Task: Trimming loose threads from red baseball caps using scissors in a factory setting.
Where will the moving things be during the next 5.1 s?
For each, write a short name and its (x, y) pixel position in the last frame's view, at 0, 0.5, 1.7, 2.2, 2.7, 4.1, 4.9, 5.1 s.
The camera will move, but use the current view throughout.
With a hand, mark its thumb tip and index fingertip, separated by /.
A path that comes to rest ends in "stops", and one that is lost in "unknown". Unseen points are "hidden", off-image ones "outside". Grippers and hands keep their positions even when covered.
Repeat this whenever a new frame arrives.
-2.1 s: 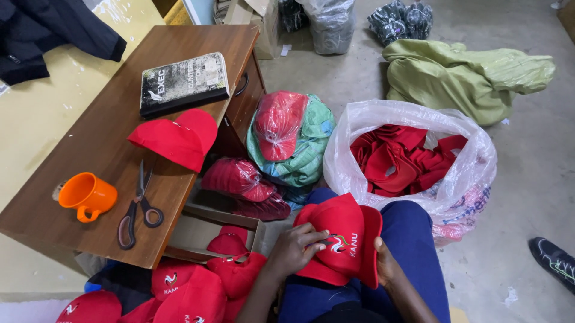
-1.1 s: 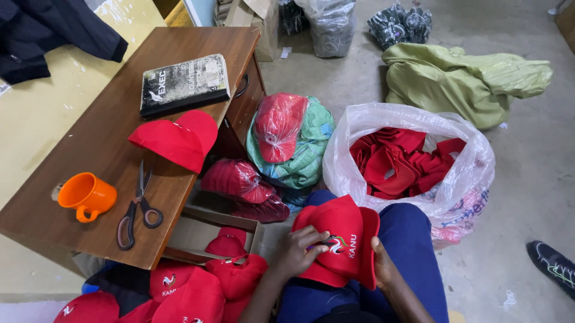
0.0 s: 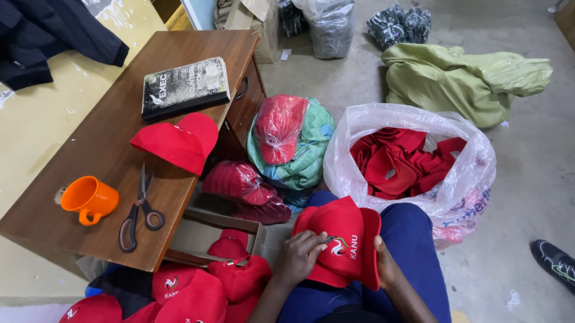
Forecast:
small purple thread snips: (324, 241) (321, 242) (335, 254) (335, 254) (334, 255) (336, 254) (346, 262) (344, 262)
left hand: (324, 245)/(327, 235) (325, 245)/(326, 232) (333, 258)/(337, 250) (333, 257)/(337, 248) (333, 260)/(337, 249) (334, 258)/(338, 249) (345, 267)/(347, 252) (344, 268)/(348, 252)

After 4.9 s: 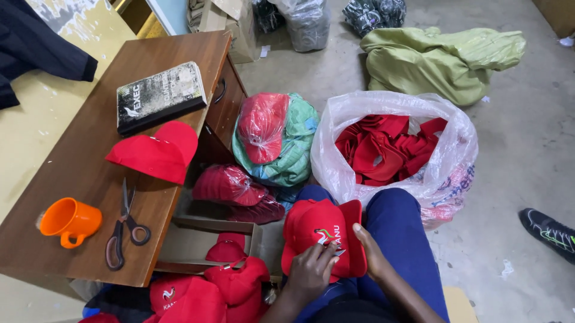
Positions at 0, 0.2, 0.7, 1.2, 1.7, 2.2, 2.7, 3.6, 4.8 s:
small purple thread snips: (336, 253) (334, 253) (339, 253) (331, 249) (327, 254) (325, 253) (324, 253) (325, 251) (319, 244)
left hand: (336, 258)/(337, 242) (335, 259)/(337, 242) (340, 258)/(338, 242) (331, 258)/(335, 244) (329, 258)/(327, 244) (325, 259)/(329, 245) (326, 257)/(329, 244) (327, 256)/(330, 242) (324, 252)/(322, 236)
right hand: (355, 224)/(335, 222) (354, 223)/(335, 221) (353, 224)/(333, 222) (349, 229)/(331, 223) (342, 245)/(325, 240) (343, 242)/(328, 238) (344, 240)/(328, 235) (345, 238)/(330, 237) (347, 244)/(330, 227)

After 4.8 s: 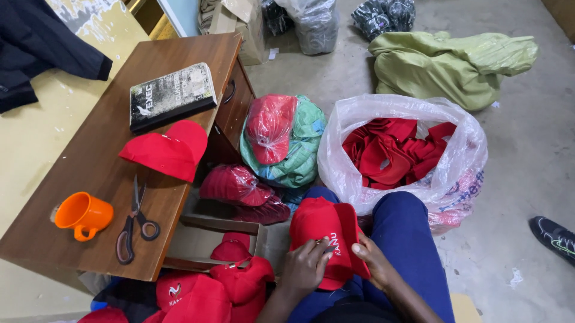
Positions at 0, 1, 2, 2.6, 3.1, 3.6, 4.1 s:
red KANU baseball cap: (328, 237) (327, 238) (327, 236) (334, 235) (301, 249) outside (189, 308)
red KANU baseball cap: hidden hidden (306, 268) (306, 268) (314, 252) (321, 240) (323, 239)
small purple thread snips: (325, 246) (331, 246) (301, 237) (271, 222) (251, 230) hidden hidden
left hand: (329, 254)/(328, 237) (334, 251)/(330, 237) (308, 232)/(315, 227) (281, 219)/(278, 206) (260, 223)/(265, 209) (181, 281)/(188, 277) (302, 207)/(306, 200)
right hand: (353, 246)/(336, 229) (350, 247)/(334, 233) (356, 249)/(333, 235) (368, 236)/(349, 230) (338, 294)/(331, 255) (340, 278)/(330, 257) (339, 276)/(329, 263)

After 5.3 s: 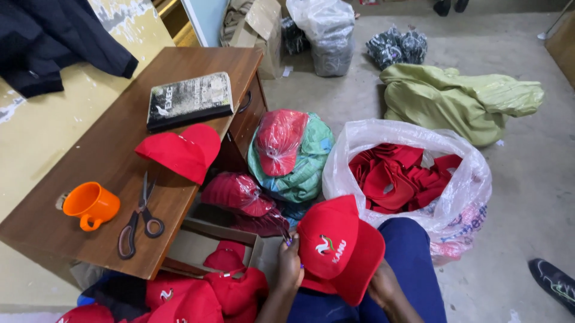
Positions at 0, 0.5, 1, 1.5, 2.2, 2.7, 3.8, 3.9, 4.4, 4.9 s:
red KANU baseball cap: (340, 245) (343, 240) (325, 251) stops
small purple thread snips: (287, 237) (295, 240) (322, 264) (327, 268) (323, 262) (323, 261) (323, 260) (321, 260) (326, 261) (332, 261)
left hand: (298, 235)/(302, 230) (302, 235)/(308, 230) (325, 270)/(325, 247) (329, 274)/(327, 257) (329, 271)/(332, 257) (330, 271)/(332, 259) (327, 271)/(332, 259) (327, 270)/(331, 259) (328, 267)/(329, 250) (334, 267)/(334, 250)
right hand: (365, 255)/(354, 246) (383, 259)/(360, 240) (353, 244)/(331, 239) (354, 243)/(336, 236) (357, 244)/(339, 237) (358, 245)/(341, 238) (357, 246)/(338, 240) (356, 248)/(336, 242) (354, 261)/(339, 247) (347, 265)/(337, 254)

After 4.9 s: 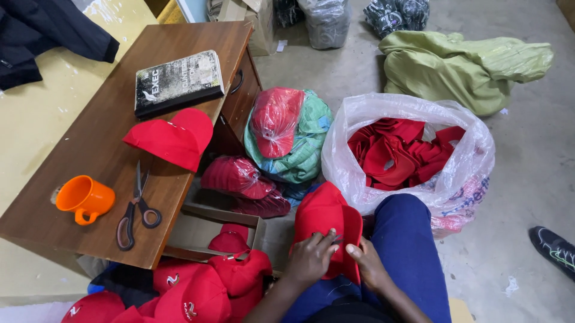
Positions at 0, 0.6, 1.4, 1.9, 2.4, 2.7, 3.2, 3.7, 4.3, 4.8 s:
small purple thread snips: (333, 241) (327, 240) (333, 247) (329, 243) (334, 245) (316, 238) (310, 239) (309, 239) (312, 238) (315, 236)
left hand: (335, 246)/(335, 230) (329, 244)/(328, 229) (335, 253)/(335, 236) (334, 249)/(336, 235) (335, 249)/(334, 232) (318, 244)/(317, 227) (312, 243)/(315, 229) stops
right hand: (348, 245)/(338, 234) (352, 245)/(339, 229) (356, 235)/(340, 225) (355, 233)/(339, 228) (364, 239)/(341, 229) (362, 239)/(337, 225) (363, 243)/(334, 227) (364, 241)/(334, 227) (365, 241)/(337, 228) (366, 245)/(335, 230)

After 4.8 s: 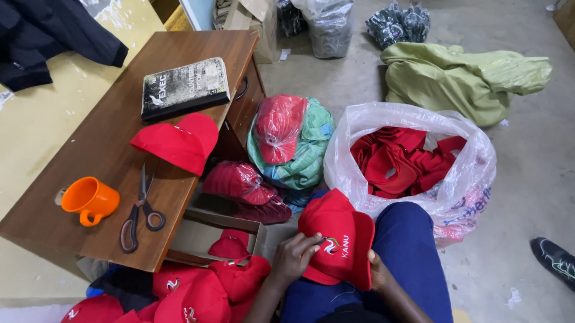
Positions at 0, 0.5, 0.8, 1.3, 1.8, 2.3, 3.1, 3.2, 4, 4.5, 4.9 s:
red KANU baseball cap: (336, 239) (335, 239) (333, 237) (333, 238) (333, 239) (334, 238) (334, 239) (335, 238) (339, 236) (254, 269) outside
small purple thread snips: (318, 241) (317, 242) (326, 251) (325, 252) (328, 253) (327, 252) (329, 247) (329, 247) (269, 249) (231, 251) hidden
left hand: (316, 246)/(320, 235) (316, 246)/(321, 236) (326, 256)/(329, 241) (325, 257)/(329, 244) (329, 257)/(332, 245) (325, 256)/(330, 247) (324, 251)/(334, 243) (329, 254)/(334, 242) (324, 229)/(326, 212) (238, 248)/(244, 245) (214, 268)/(223, 272)
right hand: (370, 252)/(338, 236) (367, 251)/(344, 233) (362, 248)/(344, 227) (362, 245)/(341, 227) (360, 245)/(343, 229) (361, 248)/(343, 230) (361, 247)/(343, 228) (364, 246)/(344, 226) (370, 252)/(353, 231) (345, 263)/(339, 255) (334, 270)/(334, 256)

